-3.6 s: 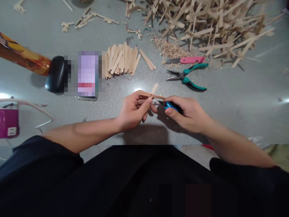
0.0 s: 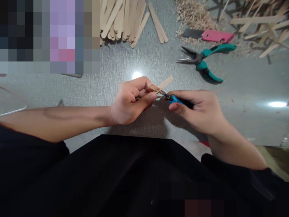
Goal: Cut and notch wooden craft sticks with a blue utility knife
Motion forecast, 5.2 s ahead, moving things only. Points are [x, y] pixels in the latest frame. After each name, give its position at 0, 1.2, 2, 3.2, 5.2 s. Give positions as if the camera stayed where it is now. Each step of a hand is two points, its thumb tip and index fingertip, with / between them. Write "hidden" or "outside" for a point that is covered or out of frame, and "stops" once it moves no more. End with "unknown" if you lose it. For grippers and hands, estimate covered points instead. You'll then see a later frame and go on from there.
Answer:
blue utility knife: [176, 100] [196, 89] [180, 94] [174, 94] hidden
notched wooden craft stick: [163, 86] [167, 86] [157, 76] [158, 77] [166, 83]
notched wooden craft stick: [158, 89] [162, 90] [168, 104] stops
left hand: [161, 95]/[152, 102] [170, 95]/[155, 102] [163, 85]/[153, 94] [165, 85]/[152, 97] [167, 99]/[161, 114]
right hand: [164, 110]/[166, 110] [172, 94]/[176, 98] [169, 101]/[167, 91] [163, 104]/[159, 87] unknown

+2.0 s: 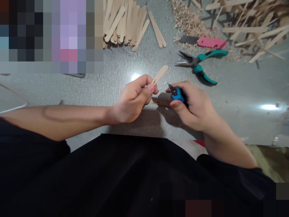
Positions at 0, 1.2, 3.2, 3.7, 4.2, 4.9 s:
blue utility knife: [178, 95] [172, 94] hidden hidden hidden [179, 96]
notched wooden craft stick: [157, 78] [157, 79] [165, 84] [168, 88] [164, 84] [164, 86]
left hand: [162, 85]/[153, 95] [164, 86]/[152, 97] [166, 98]/[160, 113] [168, 101]/[168, 113] [169, 95]/[164, 103] [170, 100]/[163, 106]
right hand: [168, 101]/[166, 92] [163, 103]/[158, 89] unknown

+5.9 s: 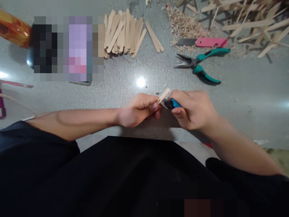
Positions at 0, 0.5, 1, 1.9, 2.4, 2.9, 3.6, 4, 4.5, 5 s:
blue utility knife: [174, 104] [173, 103] [175, 99] [175, 99] [176, 99] [176, 100] [174, 103] [173, 106] [175, 98] [178, 94]
notched wooden craft stick: [163, 96] [162, 94] [163, 90] [163, 90] [163, 90] [163, 91] [164, 94] [163, 98] [163, 89] [160, 83]
left hand: [169, 113]/[155, 120] [170, 106]/[156, 116] [166, 103]/[164, 113] [169, 104]/[158, 115] [170, 106]/[156, 115] [170, 106]/[154, 116] [170, 113]/[151, 121] [170, 116]/[152, 123] [174, 105]/[155, 115] [170, 98]/[152, 109]
right hand: [169, 112]/[169, 107] [166, 109]/[171, 108] [169, 106]/[172, 104] [169, 106]/[170, 103] [168, 107]/[169, 104] [169, 108]/[170, 104] [168, 112]/[169, 106] [167, 114]/[168, 108] [168, 107]/[169, 101] [157, 103]/[161, 91]

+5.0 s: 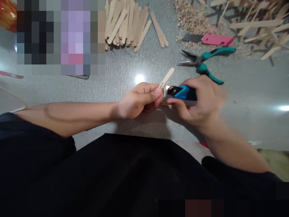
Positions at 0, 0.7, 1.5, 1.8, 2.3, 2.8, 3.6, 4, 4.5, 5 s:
blue utility knife: [182, 92] [178, 96] [179, 96] [178, 96] [177, 98] [176, 101] [176, 95] [175, 96] [179, 94] [177, 94]
notched wooden craft stick: [165, 80] [166, 82] [166, 82] [166, 83] [165, 85] [165, 91] [165, 84] [165, 84] [162, 79] [165, 81]
left hand: [175, 96]/[154, 107] [177, 98]/[156, 108] [176, 98]/[155, 108] [176, 98]/[155, 109] [179, 97]/[155, 110] [176, 105]/[153, 114] [169, 94]/[155, 107] [170, 94]/[156, 107] [169, 85]/[154, 103] [169, 90]/[156, 106]
right hand: [160, 101]/[163, 89] [168, 104]/[169, 94] [168, 104]/[170, 94] [167, 106]/[168, 95] [167, 107]/[169, 100] [165, 106]/[167, 105] [163, 102]/[169, 89] [161, 105]/[168, 88] [165, 102]/[172, 89] [168, 103]/[166, 89]

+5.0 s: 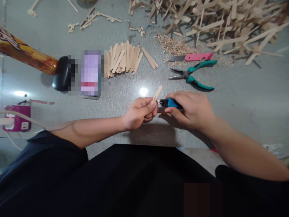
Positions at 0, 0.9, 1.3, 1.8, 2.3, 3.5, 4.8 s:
blue utility knife: [172, 103] [170, 103] [171, 104] [175, 104] [175, 104] [172, 110] [174, 105]
notched wooden craft stick: [157, 95] [158, 95] [159, 95] [159, 97] [159, 97] [159, 103] [159, 96]
left hand: [160, 102]/[153, 115] [164, 103]/[155, 115] [165, 102]/[156, 115] [160, 99]/[152, 105] [161, 106]/[152, 105] [168, 111]/[151, 110] [164, 108]/[153, 104]
right hand: [164, 112]/[163, 100] [161, 112]/[162, 99] [161, 113]/[163, 98] [167, 111]/[167, 102] [167, 112]/[167, 104] [163, 117]/[168, 117] [165, 113]/[169, 109]

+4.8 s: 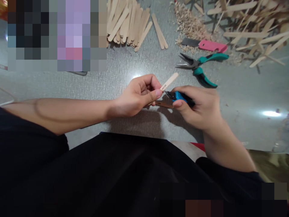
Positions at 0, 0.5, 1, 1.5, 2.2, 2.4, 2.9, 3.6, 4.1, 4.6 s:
blue utility knife: [179, 96] [180, 95] [180, 95] [178, 97] [178, 93] [178, 92] [183, 90] [180, 93] stops
notched wooden craft stick: [167, 83] [166, 82] [166, 82] [165, 85] [165, 80] [165, 79] [163, 77] [166, 79] stops
left hand: [173, 97]/[155, 92] [170, 94]/[153, 92] [170, 94]/[153, 92] [173, 101]/[152, 95] [173, 93]/[155, 91] [173, 94]/[154, 90] [172, 90]/[152, 88] [172, 93]/[152, 90] stops
right hand: [170, 104]/[170, 100] [167, 103]/[170, 97] [167, 103]/[170, 97] [167, 106]/[168, 101] [162, 102]/[170, 89] [162, 101]/[171, 86] [168, 101]/[176, 84] [169, 101]/[171, 94] [170, 102]/[170, 95] [173, 100]/[171, 98]

